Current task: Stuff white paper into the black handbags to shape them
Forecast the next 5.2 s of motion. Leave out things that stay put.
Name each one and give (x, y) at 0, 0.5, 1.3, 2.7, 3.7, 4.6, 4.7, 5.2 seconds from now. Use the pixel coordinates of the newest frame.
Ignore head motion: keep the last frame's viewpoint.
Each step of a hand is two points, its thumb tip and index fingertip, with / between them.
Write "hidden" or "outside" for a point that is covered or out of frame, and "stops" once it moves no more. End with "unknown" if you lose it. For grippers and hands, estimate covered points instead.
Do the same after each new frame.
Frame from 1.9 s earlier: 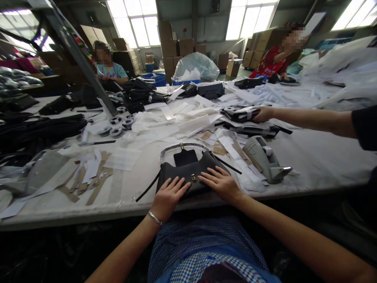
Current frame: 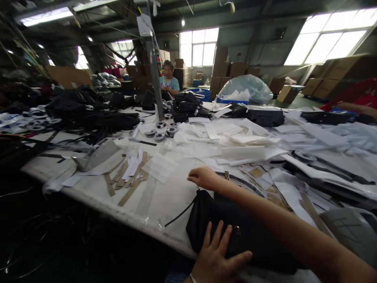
black handbag: (236, 230) (231, 223) (234, 223) (238, 228) (235, 225) (235, 228) stops
thin translucent white sheet: (160, 167) (161, 163) (236, 227) (239, 226) (237, 224) (240, 232) (240, 231) (234, 233)
left hand: (244, 274)/(253, 254) (242, 261)/(244, 243) (241, 272)/(254, 254) (241, 253)/(243, 233) (242, 254)/(240, 235) (229, 257)/(253, 251) (231, 259)/(253, 251) (240, 266)/(253, 250)
right hand: (189, 179)/(190, 180) (169, 162)/(167, 156) (255, 252)/(234, 227) (262, 260)/(239, 231) (252, 257)/(237, 231) (241, 206)/(236, 204) (235, 190)/(231, 184) (249, 227)/(238, 222)

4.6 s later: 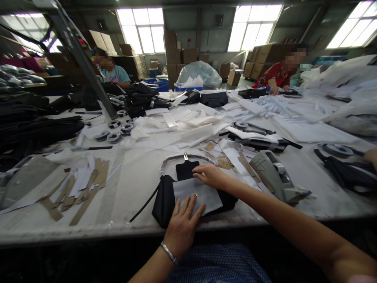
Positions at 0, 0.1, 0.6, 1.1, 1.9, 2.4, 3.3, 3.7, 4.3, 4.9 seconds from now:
black handbag: (191, 195) (192, 194) (190, 196) (192, 196) (194, 195) (197, 189) (200, 189) stops
thin translucent white sheet: (197, 196) (197, 195) (192, 198) (194, 200) (197, 202) (199, 205) (198, 205) (200, 205) (200, 205) (196, 205)
left hand: (190, 218)/(205, 205) (192, 218)/(205, 205) (198, 220)/(205, 204) (198, 221)/(204, 206) (199, 207)/(199, 200) (202, 195)/(199, 195) (201, 190)/(200, 193) (201, 196)/(200, 196) (201, 194)/(199, 194) (201, 192)/(198, 191)
right hand: (194, 176)/(192, 176) (190, 166)/(187, 162) (200, 189)/(192, 189) (200, 199)/(191, 196) (199, 196)/(193, 193) stops

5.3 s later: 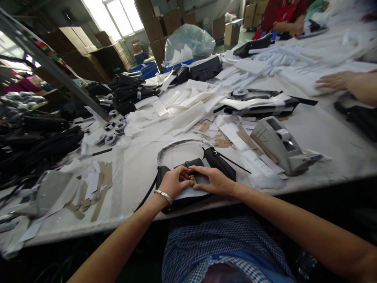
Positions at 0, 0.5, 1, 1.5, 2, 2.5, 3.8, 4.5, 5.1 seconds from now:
black handbag: (193, 176) (194, 177) (195, 178) (195, 177) (196, 174) (193, 180) (188, 182) stops
thin translucent white sheet: (190, 190) (189, 190) (190, 190) (190, 190) (194, 191) (181, 184) stops
left hand: (193, 184)/(190, 175) (191, 175)/(192, 176) (190, 176)/(191, 177) (190, 174)/(189, 175) (204, 177)/(199, 178) (162, 251)/(163, 239) (190, 204)/(197, 192) stops
right hand: (196, 190)/(189, 168) (196, 187)/(189, 167) (197, 187)/(189, 170) (196, 187)/(190, 168) (196, 187)/(190, 170) (195, 187)/(190, 175) (194, 185)/(189, 182) (194, 183)/(193, 185) (193, 185)/(192, 182)

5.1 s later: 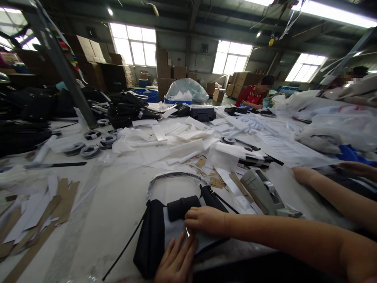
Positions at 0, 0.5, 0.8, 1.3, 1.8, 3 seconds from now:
wide folded white foam strip: hidden hidden (184, 142) (174, 186) (180, 234) (189, 231)
left hand: (181, 261)/(196, 242) (190, 258)/(197, 243) unknown
right hand: (189, 231)/(188, 227) (185, 227)/(187, 224) (185, 153)/(182, 146) (192, 181)/(182, 177) (198, 243)/(184, 229) (213, 170)/(209, 166)

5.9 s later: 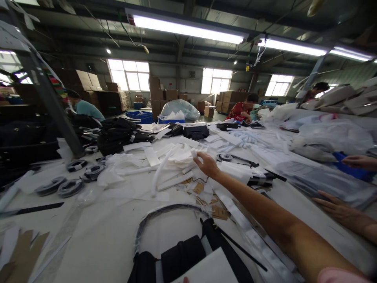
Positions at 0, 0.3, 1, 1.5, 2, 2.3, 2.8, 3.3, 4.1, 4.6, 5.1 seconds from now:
long narrow white foam strip: (191, 160) (204, 192) outside outside hidden hidden hidden outside outside stops
right hand: (195, 159)/(194, 155) (210, 163)/(203, 164) outside outside outside outside outside outside (258, 271)/(246, 251) (260, 246)/(252, 235) (260, 257)/(251, 254)

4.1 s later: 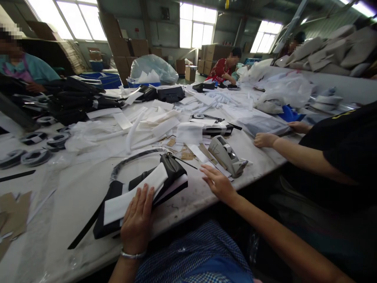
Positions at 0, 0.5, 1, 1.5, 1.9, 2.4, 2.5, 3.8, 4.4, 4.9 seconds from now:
black handbag: (141, 198) (140, 198) (138, 198) (140, 197) (141, 194) (148, 197) (151, 198) (145, 190) (143, 191) (146, 188)
wide folded white foam strip: (137, 195) (137, 196) (135, 195) (135, 193) (136, 192) (148, 198) (148, 200) (147, 190) hidden hidden
left hand: (154, 203)/(152, 189) (153, 204)/(152, 189) (151, 203)/(150, 188) (152, 203)/(150, 188) (151, 203)/(150, 188) (156, 210)/(164, 195) (156, 213)/(165, 197) (156, 199)/(162, 184) unknown
right hand: (203, 177)/(198, 170) (211, 169)/(207, 164) (206, 172)/(202, 172) (175, 198)/(175, 182) (175, 177)/(174, 173) (163, 159)/(159, 161) (159, 163)/(157, 163) (176, 192)/(166, 193) (175, 200)/(170, 201) unknown

